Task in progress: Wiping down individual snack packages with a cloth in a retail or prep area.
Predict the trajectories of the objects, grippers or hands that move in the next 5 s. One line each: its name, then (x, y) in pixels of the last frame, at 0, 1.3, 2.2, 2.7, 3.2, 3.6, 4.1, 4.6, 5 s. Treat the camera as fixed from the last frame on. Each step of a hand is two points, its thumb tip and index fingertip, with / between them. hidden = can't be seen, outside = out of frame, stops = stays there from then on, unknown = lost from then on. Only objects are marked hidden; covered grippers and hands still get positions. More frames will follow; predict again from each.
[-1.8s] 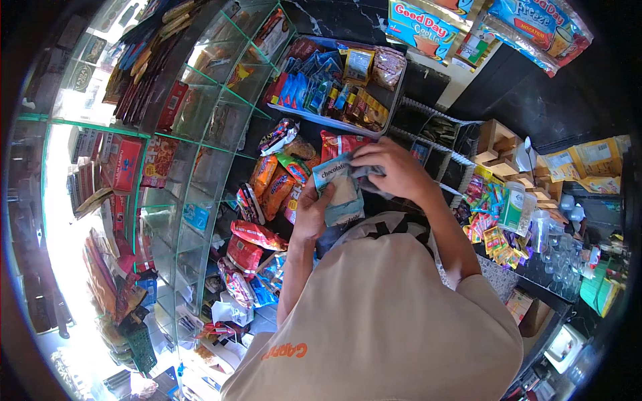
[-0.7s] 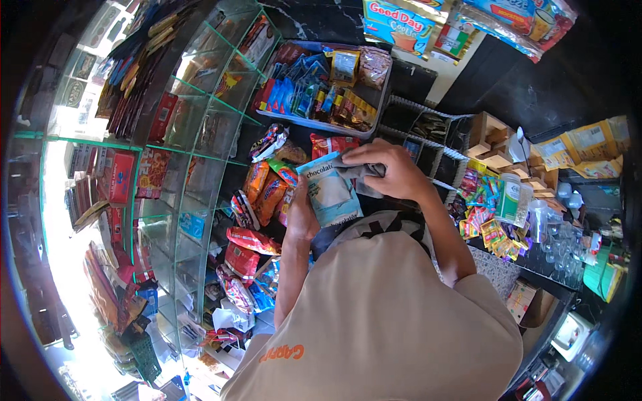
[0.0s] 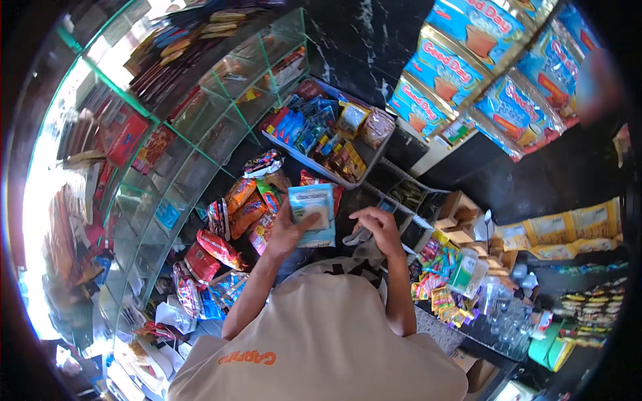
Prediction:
light blue Chocolatte sachet: (313, 215) (357, 147) (355, 157) stops
grey wiping cloth: (361, 241) (387, 160) (381, 162) (359, 211) (322, 251) (292, 284) (312, 262) (340, 233) (344, 232)
blue and red Good Day coffee sachet: hidden hidden hidden hidden hidden (255, 284) (275, 256) (304, 205) (307, 191)
left hand: (317, 213)/(310, 197) (351, 155)/(345, 146) (345, 150)/(341, 147) (300, 210)/(301, 204) (236, 254)/(236, 250) (267, 305)/(241, 279) (275, 284)/(254, 259) (286, 269)/(269, 241) (294, 230)/(281, 207)
right hand: (359, 223)/(351, 215) (370, 138)/(370, 132) (363, 141)/(368, 140) (351, 185)/(347, 178) (299, 243)/(297, 239) (270, 290)/(269, 270) (289, 246)/(290, 245) (326, 209)/(326, 205) (332, 204)/(328, 204)

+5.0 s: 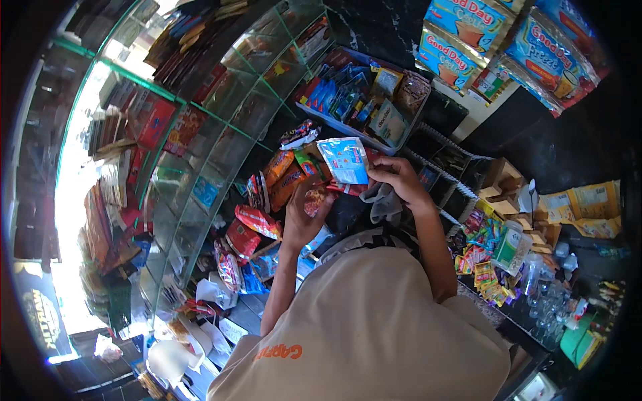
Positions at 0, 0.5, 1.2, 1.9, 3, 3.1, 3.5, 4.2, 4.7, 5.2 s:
grey wiping cloth: (383, 202) (402, 191) (354, 191) (368, 187) (397, 200) (391, 185) (358, 205) (355, 189) (346, 200) (394, 204)
blue and red Good Day coffee sachet: (344, 160) (352, 161) (340, 180) (353, 169) (351, 165) (355, 170) (348, 167) (358, 172) (348, 169) (346, 171)
left hand: (331, 201)/(318, 178) (343, 168)/(349, 159) (352, 201)/(356, 173) (347, 177)/(351, 157) (338, 166)/(349, 152) (338, 166)/(353, 154) (325, 165)/(347, 157) (331, 168)/(354, 159) (319, 158)/(347, 153) (329, 165)/(345, 156)
right hand: (369, 173)/(366, 173) (407, 153)/(397, 155) (354, 180)/(343, 168) (368, 187)/(362, 168) (393, 196)/(383, 177) (389, 178)/(381, 153) (360, 211)/(347, 193) (356, 188)/(348, 169) (349, 219)/(336, 203) (395, 206)/(382, 192)

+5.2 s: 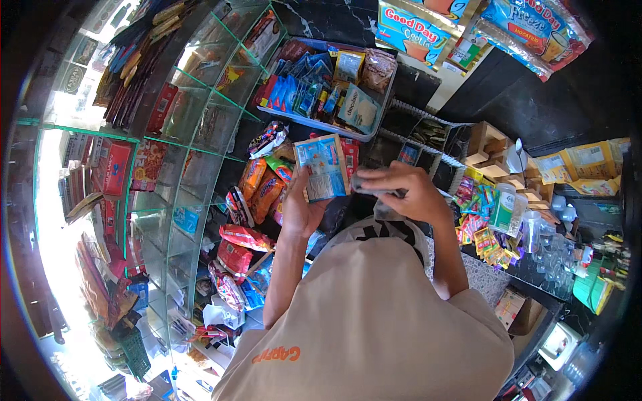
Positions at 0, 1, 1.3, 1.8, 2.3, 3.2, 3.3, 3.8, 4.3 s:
grey wiping cloth: (379, 195) (353, 180) (332, 197) (377, 181) (352, 199) (347, 162) (350, 161) (355, 173) (354, 188)
blue and red Good Day coffee sachet: (322, 168) (330, 174) (320, 162) (327, 166) (326, 166) (334, 175) (333, 174) (323, 164) (316, 153)
left hand: (304, 166)/(318, 153) (308, 168)/(328, 154) (293, 167)/(313, 154) (319, 168)/(319, 155) (320, 171)/(318, 158) (324, 177)/(328, 157) (323, 176)/(328, 156) (311, 168)/(314, 151) (305, 160)/(306, 140)
right hand: (381, 196)/(364, 185) (347, 176)/(335, 159) (338, 210)/(321, 197) (381, 160)/(372, 140) (356, 162)/(340, 160) (356, 170)/(335, 156) (359, 168)/(341, 152) (355, 178)/(341, 156) (357, 196)/(340, 176)

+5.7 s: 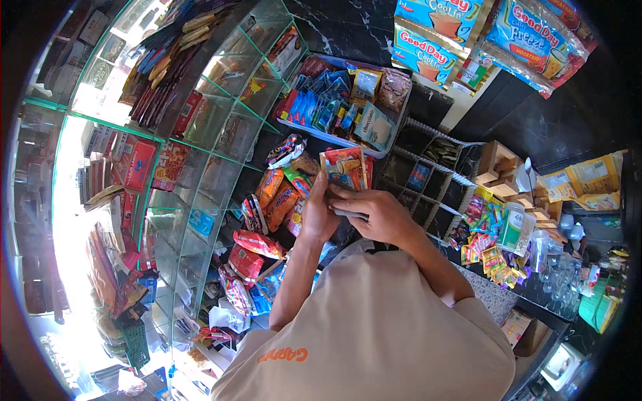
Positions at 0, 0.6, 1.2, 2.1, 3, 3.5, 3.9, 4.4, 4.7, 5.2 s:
grey wiping cloth: (347, 213) (357, 205) (391, 188) (363, 210) (366, 190) (382, 197) (354, 180) (369, 185) (376, 193) (363, 188)
blue and red Good Day coffee sachet: (345, 174) (341, 179) (334, 182) (339, 183) (338, 182) (335, 182) (343, 190) (349, 186) (342, 191) (348, 193)
left hand: (320, 172)/(339, 164) (316, 173)/(340, 163) (310, 180)/(332, 170) (315, 182)/(335, 174) (334, 186)/(338, 172) (332, 188)/(332, 174) (342, 194)/(338, 174) (349, 197)/(350, 182) (337, 192)/(338, 173) (345, 199)/(347, 182)
right hand: (350, 218)/(335, 204) (373, 220)/(352, 214) (394, 195)/(378, 181) (369, 216)/(347, 204) (365, 193)/(351, 176) (378, 205)/(366, 189) (362, 191)/(346, 176) (368, 191)/(359, 176) (374, 199)/(363, 182) (365, 193)/(352, 179)

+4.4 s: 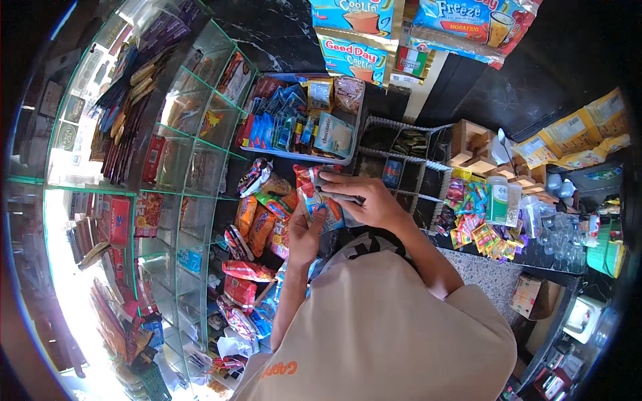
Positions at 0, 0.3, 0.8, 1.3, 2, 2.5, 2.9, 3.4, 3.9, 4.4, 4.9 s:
grey wiping cloth: (338, 195) (347, 201) (332, 199) (338, 217) (349, 215) (332, 213) (345, 188) (341, 193) (347, 221) (313, 206) (326, 238)
blue and red Good Day coffee sachet: (320, 199) (315, 205) (322, 206) (295, 194) (324, 201) (312, 215) (319, 203) (321, 208) (309, 202) (318, 208) (313, 204)
left hand: (322, 210)/(320, 195) (310, 207)/(307, 189) (319, 212)/(318, 196) (286, 198)/(287, 184) (315, 197)/(310, 186) (301, 199)/(327, 187) (323, 211)/(322, 192) (321, 214)/(315, 191) (308, 208)/(305, 191) (291, 203)/(309, 191) (287, 200)/(309, 189)
right hand: (338, 201)/(326, 189) (347, 208)/(332, 194) (337, 204)/(320, 193) (342, 222)/(323, 210) (336, 200)/(332, 187) (327, 200)/(319, 186) (335, 183)/(328, 163) (342, 201)/(327, 187) (348, 224)/(332, 214) (320, 217)/(304, 202) (338, 244)/(318, 240)

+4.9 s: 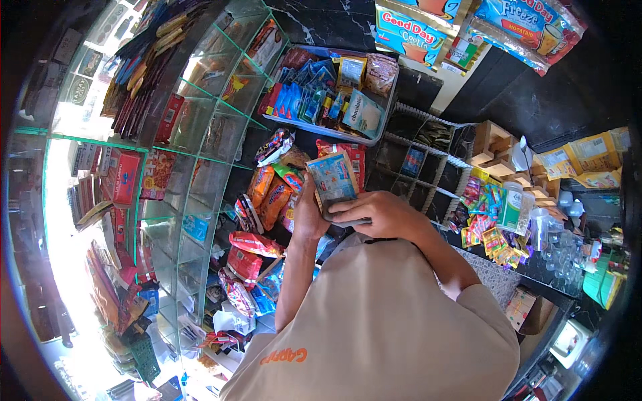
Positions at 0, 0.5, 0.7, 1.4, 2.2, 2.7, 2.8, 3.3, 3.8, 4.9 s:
grey wiping cloth: (344, 218) (370, 201) (373, 196) (392, 191) (389, 181) (406, 105) (412, 115) hidden hidden (351, 71)
blue and red Good Day coffee sachet: (333, 181) (335, 183) (333, 180) (324, 178) (351, 175) (367, 91) (368, 95) (348, 61) (332, 76) (317, 69)
left hand: (306, 175)/(331, 166) (309, 176)/(329, 168) (307, 174)/(326, 163) (318, 185)/(316, 168) (339, 184)/(340, 177) (358, 119)/(351, 112) (365, 119)/(354, 113) (339, 74)/(331, 74) (332, 86)/(320, 80) (311, 81)/(301, 71)
right hand: (355, 226)/(335, 219) (383, 214)/(363, 208) (384, 203)/(366, 194) (392, 196)/(383, 186) (373, 181)/(375, 175) (394, 98)/(396, 91) (386, 92)/(385, 81) (373, 76)/(374, 69) (349, 66)/(344, 62) (346, 81)/(356, 72)

